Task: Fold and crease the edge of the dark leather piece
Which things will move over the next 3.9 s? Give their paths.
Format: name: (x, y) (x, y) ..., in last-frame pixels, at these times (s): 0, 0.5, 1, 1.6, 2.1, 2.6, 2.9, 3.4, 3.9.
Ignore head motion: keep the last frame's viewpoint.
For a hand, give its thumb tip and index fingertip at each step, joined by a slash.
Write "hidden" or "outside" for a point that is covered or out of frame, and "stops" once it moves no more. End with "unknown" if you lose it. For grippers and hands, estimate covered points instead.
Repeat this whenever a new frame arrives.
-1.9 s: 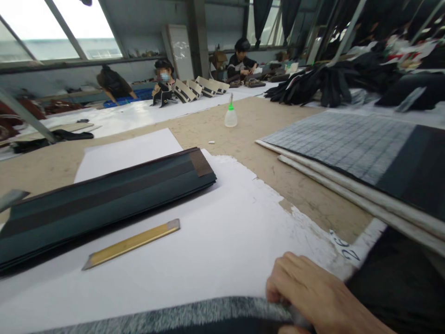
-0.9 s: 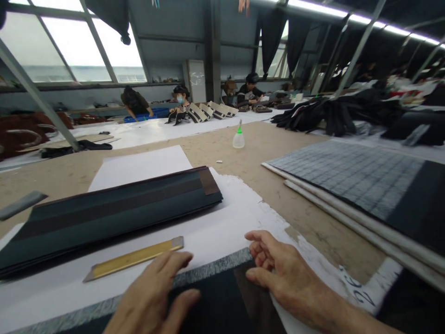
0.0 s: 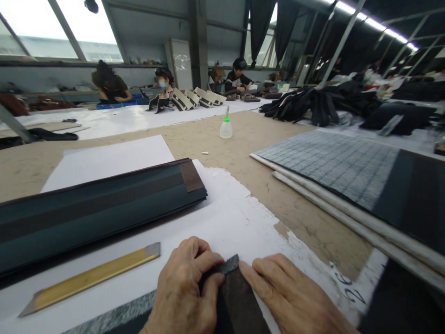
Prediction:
dark leather piece with grey edge and brown end patch: (226, 314) (223, 311) (227, 310) (233, 308) (238, 305) (226, 304) (217, 307) (215, 316) (199, 318)
left hand: (209, 272)/(223, 263) (212, 273)/(234, 264) (226, 283)/(237, 264) (226, 286)/(238, 263) (229, 278)/(237, 265) (214, 285)/(228, 268) (200, 283)/(217, 273) (201, 282)/(207, 296) (179, 294)/(199, 280)
right hand: (271, 290)/(240, 268) (267, 290)/(239, 267) (268, 277)/(241, 266) (274, 291)/(246, 278) (274, 282)/(245, 272) (263, 283)/(236, 262) (264, 287)/(235, 266) (236, 291)/(219, 281) (241, 301)/(217, 282)

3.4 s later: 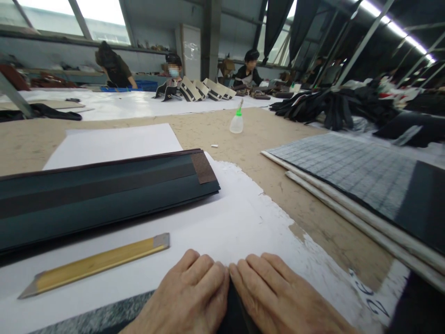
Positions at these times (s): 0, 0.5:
dark leather piece with grey edge and brown end patch: (232, 317) (217, 319)
left hand: (216, 280)/(220, 294) (198, 292)/(214, 277)
right hand: (256, 293)/(234, 280) (265, 305)/(231, 280)

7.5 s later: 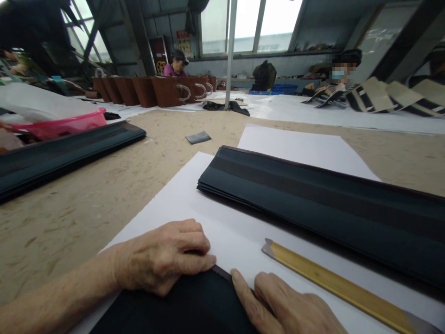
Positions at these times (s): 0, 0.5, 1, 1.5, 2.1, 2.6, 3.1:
dark leather piece with grey edge and brown end patch: (184, 308) (178, 290) (166, 284) (162, 274) (163, 269) (172, 268) (169, 269)
left hand: (193, 258)/(219, 267) (184, 249)/(206, 255) (174, 246)/(195, 246) (160, 230)/(180, 236) (144, 222)/(170, 228) (154, 264)/(167, 262) (157, 283)/(173, 259)

